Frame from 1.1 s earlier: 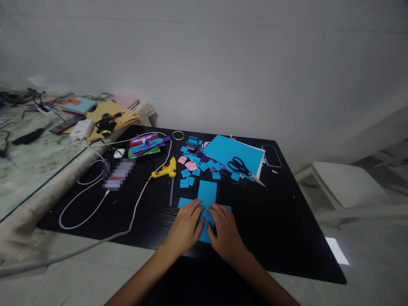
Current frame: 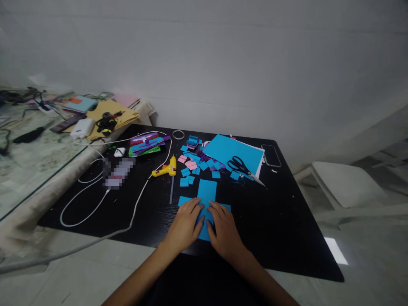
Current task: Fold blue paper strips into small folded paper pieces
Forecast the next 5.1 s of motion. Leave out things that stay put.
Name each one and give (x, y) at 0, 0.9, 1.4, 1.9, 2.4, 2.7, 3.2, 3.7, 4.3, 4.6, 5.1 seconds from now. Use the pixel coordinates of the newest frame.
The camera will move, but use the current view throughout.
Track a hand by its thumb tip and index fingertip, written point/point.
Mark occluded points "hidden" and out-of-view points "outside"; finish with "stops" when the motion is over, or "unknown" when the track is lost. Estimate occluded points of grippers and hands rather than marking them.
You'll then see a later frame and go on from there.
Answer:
left hand: (201, 217)/(206, 207) (200, 217)/(203, 202) (197, 217)/(200, 202) (197, 217)/(201, 202) (197, 217)/(201, 202) (197, 217)/(201, 202) (191, 215)/(192, 200) (193, 210)/(192, 200) (190, 207)/(191, 202) (190, 206)/(192, 198) (185, 201)/(186, 197)
right hand: (209, 221)/(205, 210) (222, 221)/(220, 210) (266, 158)/(272, 156) (229, 188)/(225, 182) (203, 218)/(200, 206) (209, 217)/(205, 207) (220, 217)/(216, 209) (214, 210)/(211, 206) (214, 209)/(211, 203) (228, 210)/(224, 205) (227, 209)/(227, 204)

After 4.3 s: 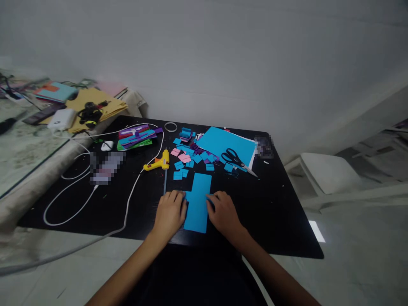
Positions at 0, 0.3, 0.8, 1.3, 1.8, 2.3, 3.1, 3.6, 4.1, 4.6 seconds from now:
narrow blue paper strip: (198, 198) (198, 198) (201, 197) (202, 197) (204, 191) (208, 193) (206, 193) (197, 190) (197, 194) (198, 194)
left hand: (185, 200)/(185, 195) (184, 199)/(186, 191) (179, 194)/(179, 190) (206, 195)/(207, 189) (209, 178)/(197, 184) (208, 179)/(198, 187) (209, 179)/(198, 187) (207, 175)/(202, 172) (209, 181)/(207, 176) (211, 182)/(209, 178)
right hand: (208, 200)/(205, 195) (221, 201)/(218, 196) (221, 200)/(221, 195) (222, 200)/(222, 197) (215, 168)/(212, 167) (213, 174)/(211, 171) (211, 176)/(210, 173) stops

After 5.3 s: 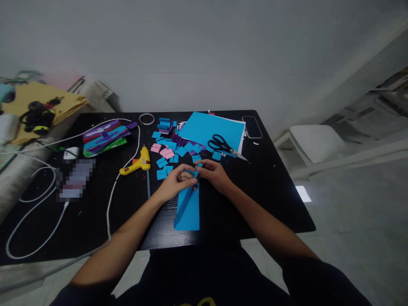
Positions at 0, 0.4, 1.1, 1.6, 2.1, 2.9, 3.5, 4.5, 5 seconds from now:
narrow blue paper strip: (186, 198) (186, 197) (189, 194) (185, 196) (184, 197) (179, 201) (174, 199) stops
left hand: (198, 180)/(195, 172) (196, 177)/(195, 172) (195, 176)/(194, 171) (198, 179)/(196, 176) (197, 177)/(195, 178) (195, 174)/(192, 178) stops
right hand: (196, 169)/(194, 163) (197, 169)/(195, 163) (197, 168)/(203, 167) (194, 172)/(197, 167) (195, 171)/(196, 169) (194, 174)/(194, 172) (193, 177)/(193, 173) (193, 177)/(194, 174) (194, 174)/(196, 172)

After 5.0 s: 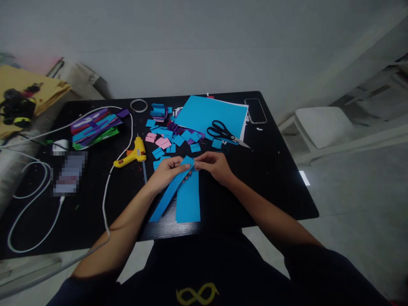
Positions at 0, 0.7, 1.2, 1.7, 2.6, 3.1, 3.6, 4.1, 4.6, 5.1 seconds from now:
narrow blue paper strip: (171, 190) (176, 193) (170, 194) (170, 193) (167, 195) (169, 196) (172, 196) (175, 200) (178, 192) (174, 192)

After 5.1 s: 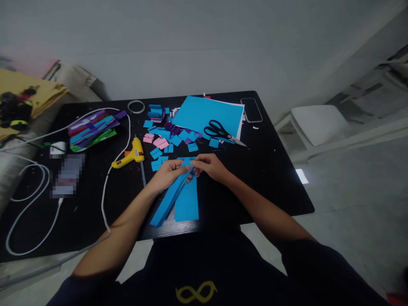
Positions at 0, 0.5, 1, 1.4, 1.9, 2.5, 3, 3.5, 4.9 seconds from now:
narrow blue paper strip: (172, 191) (172, 189) (176, 182) (183, 173) (193, 150) (192, 183) (192, 194) (195, 196) (191, 194)
left hand: (193, 167)/(192, 172) (193, 168)/(190, 173) (193, 168)/(188, 172) (193, 169)/(188, 173) (183, 162)/(177, 165) (181, 158)/(180, 163) (196, 171)/(188, 176) (195, 169)/(189, 176) (199, 176)/(187, 181)
right hand: (189, 164)/(193, 167) (189, 161)/(195, 166) (193, 155)/(198, 162) (202, 146)/(206, 154) (218, 135)/(219, 141) (196, 160)/(194, 167) (189, 166)/(191, 164) (189, 165)/(192, 163) (190, 161)/(193, 159)

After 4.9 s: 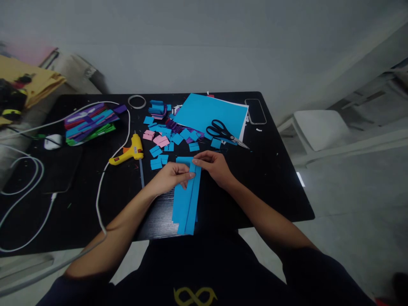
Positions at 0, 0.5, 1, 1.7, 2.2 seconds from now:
narrow blue paper strip: (191, 196) (190, 197) (194, 197) (197, 194) (203, 201)
left hand: (199, 177)/(187, 182) (200, 176)/(187, 182) (200, 177)/(190, 182) (197, 171)/(191, 175) (190, 167)/(190, 166)
right hand: (191, 161)/(194, 159) (191, 162)/(193, 159) (191, 163)/(194, 159) (191, 164)/(193, 159) (190, 170)/(191, 161)

